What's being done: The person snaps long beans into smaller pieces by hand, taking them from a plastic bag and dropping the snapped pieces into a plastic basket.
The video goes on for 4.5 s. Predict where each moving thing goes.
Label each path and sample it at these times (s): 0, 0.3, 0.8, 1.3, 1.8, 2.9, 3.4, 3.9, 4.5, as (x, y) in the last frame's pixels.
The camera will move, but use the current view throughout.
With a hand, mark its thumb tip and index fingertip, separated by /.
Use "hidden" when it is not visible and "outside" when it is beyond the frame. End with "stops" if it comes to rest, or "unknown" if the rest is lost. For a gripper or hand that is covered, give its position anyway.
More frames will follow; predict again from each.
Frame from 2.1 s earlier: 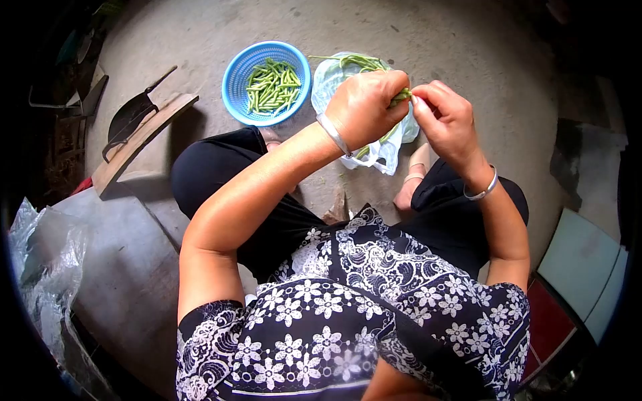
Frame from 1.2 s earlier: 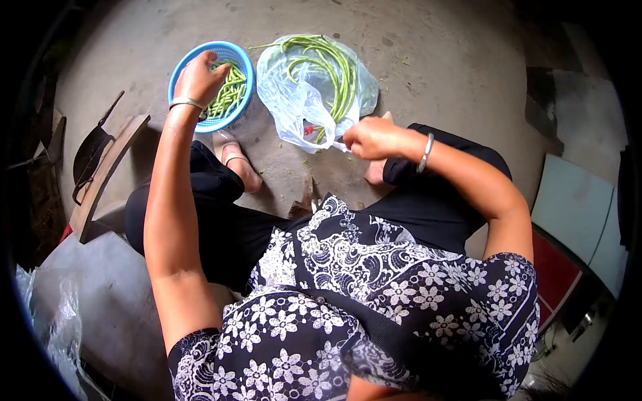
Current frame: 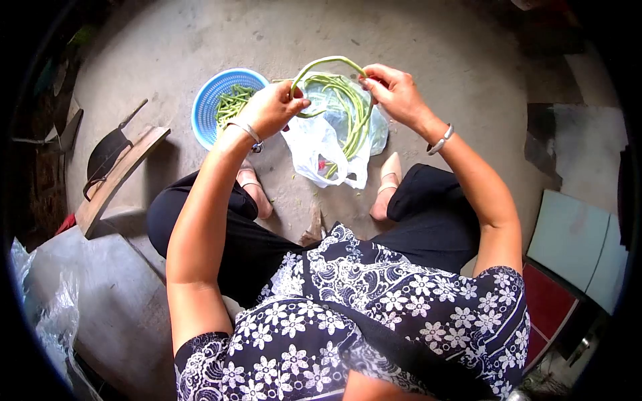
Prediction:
long green bean: (326, 59) (329, 56) (332, 120) (365, 125) (362, 117) (397, 68) (424, 63) (401, 65) (388, 79)
left hand: (308, 102)/(303, 101) (327, 89)/(332, 101) (353, 94)/(345, 69) (367, 109)/(362, 104) (323, 57)/(327, 56) (369, 115)/(365, 121) (309, 67)/(320, 74) (368, 91)/(363, 99) (372, 105)/(376, 109)
right hand: (365, 82)/(362, 80) (381, 106)/(372, 87) (376, 112)/(371, 105) (379, 111)/(370, 100) (373, 118)/(369, 131) (402, 79)/(385, 80) (416, 78)/(398, 73) (396, 87)/(377, 88) (402, 78)/(377, 78)

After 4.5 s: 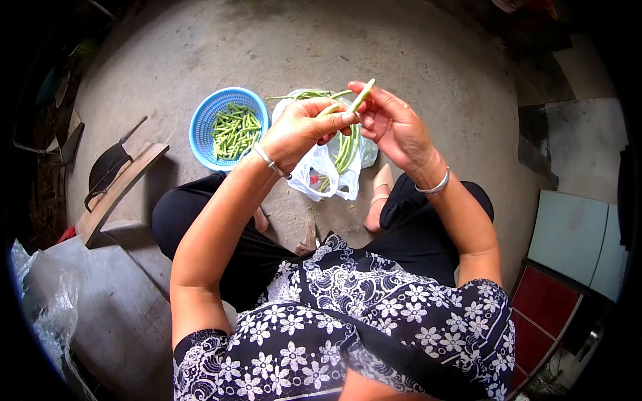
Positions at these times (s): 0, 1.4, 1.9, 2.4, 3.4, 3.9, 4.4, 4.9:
long green bean: (365, 90) (426, 82) (400, 71) (331, 63) (377, 73) (400, 83) (371, 84) (345, 91)
left hand: (350, 114)/(356, 119) (311, 84)/(321, 94) (350, 110)/(352, 127) (342, 105)/(337, 123) (368, 124)/(367, 131) (297, 83)/(304, 93) (347, 97)/(351, 117) (342, 98)/(343, 116)
right hand: (379, 88)/(356, 90) (384, 85)/(378, 92) (365, 96)/(362, 106) (353, 123)/(354, 117) (379, 84)/(376, 89) (391, 86)/(390, 91) (368, 95)/(368, 105) (353, 122)/(355, 115)

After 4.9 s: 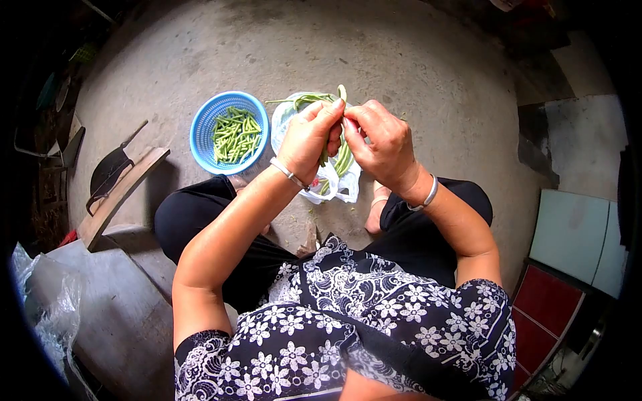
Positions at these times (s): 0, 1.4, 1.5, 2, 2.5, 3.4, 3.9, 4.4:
long green bean: (342, 94) (381, 84) (385, 84) (360, 81) (342, 83) (366, 106) (361, 103) (351, 114)
left hand: (340, 102)/(340, 120) (339, 99)/(343, 111) (318, 93)/(325, 105) (350, 106)/(353, 123) (344, 107)/(342, 119) (362, 122)/(360, 130) (315, 86)/(319, 102) (344, 121)/(338, 116)
right hand: (351, 126)/(352, 118) (371, 90)/(365, 99) (375, 91)/(367, 97) (363, 97)/(357, 109) (355, 124)/(355, 118) (376, 87)/(373, 96) (380, 88)/(376, 97) (369, 110)/(360, 115)

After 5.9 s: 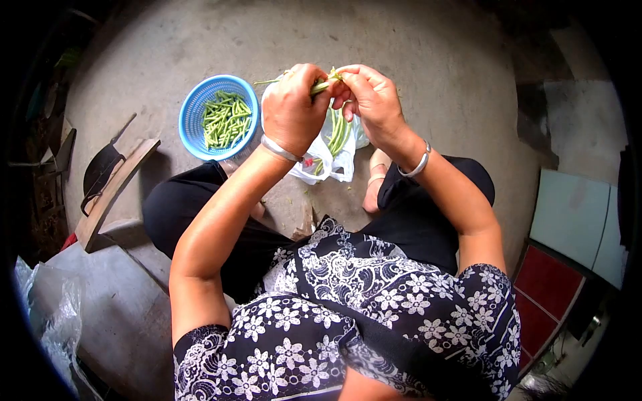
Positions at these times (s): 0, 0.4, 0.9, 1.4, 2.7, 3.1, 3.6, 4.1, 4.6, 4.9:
long green bean: (322, 86) (276, 97) hidden hidden hidden hidden hidden hidden hidden hidden
long green bean: hidden hidden hidden hidden (425, 62) (414, 62) (407, 49) (407, 46) (395, 60) (335, 50)
left hand: (330, 84)/(321, 82) (281, 56)/(290, 67) (209, 98)/(202, 104) (271, 69)/(272, 70) (305, 88)/(332, 107) (318, 84)/(342, 106) (317, 86)/(320, 98) (249, 61)/(261, 64) (331, 86)/(335, 107) (323, 77)/(327, 92)
right hand: (347, 74)/(334, 78) (355, 80)/(348, 82) (393, 97)/(397, 96) (342, 116)/(347, 116) (450, 38)/(445, 40) (441, 36)/(433, 37) (427, 33)/(419, 33) (422, 38)/(414, 36) (411, 43)/(401, 44) (364, 71)/(363, 71)

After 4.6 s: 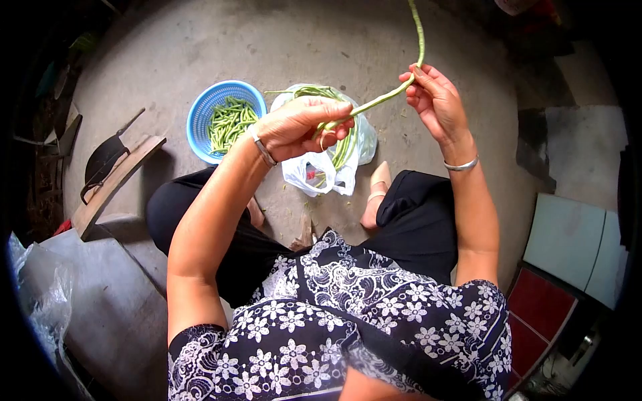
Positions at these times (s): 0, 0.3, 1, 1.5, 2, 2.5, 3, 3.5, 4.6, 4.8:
long green bean: (406, 84) (353, 70) (364, 64) (373, 77) (377, 89) (391, 76) (405, 71) (360, 76) (377, 57) (401, 60)
left hand: (347, 104)/(348, 124) (340, 95)/(342, 109) (342, 95)/(347, 107) (359, 125)/(365, 138) (370, 138)/(375, 148) (331, 85)/(337, 101) (304, 65)/(311, 75) (346, 84)/(352, 103) (355, 93)/(367, 117) (360, 110)/(373, 134)
right hand: (422, 69)/(413, 69) (377, 92)/(376, 92) (395, 84)/(393, 81) (394, 69)/(371, 74) (382, 76)/(368, 87) (379, 78)/(372, 85) (397, 73)/(384, 79) (366, 97)/(366, 96) (392, 75)/(369, 85) (412, 58)/(390, 54)

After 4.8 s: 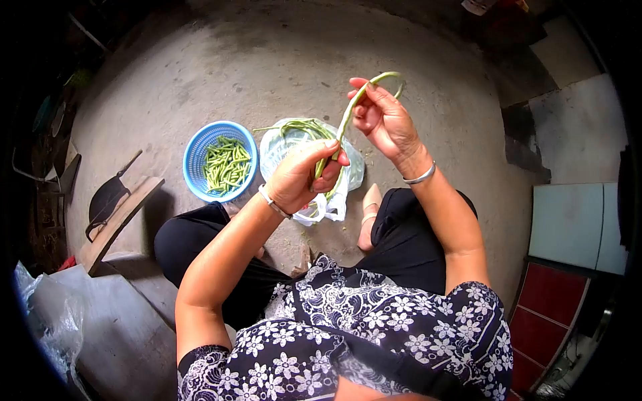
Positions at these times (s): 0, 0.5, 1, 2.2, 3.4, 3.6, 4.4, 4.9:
long green bean: (363, 90) (386, 63) (398, 70) (350, 75) (373, 96) (353, 106) (346, 106) (352, 101)
left hand: (331, 142)/(345, 163) (333, 129)/(338, 145) (287, 108)/(294, 118) (333, 138)/(333, 153) (281, 110)/(288, 119) (323, 122)/(328, 130) (323, 128)/(327, 140) (272, 118)/(275, 125)
right hand: (374, 85)/(354, 85) (353, 102)/(345, 108) (359, 101)/(351, 110) (373, 95)/(369, 110) (370, 95)/(366, 107) (352, 109)/(347, 121) (347, 110)/(340, 115) (343, 114)/(342, 118)

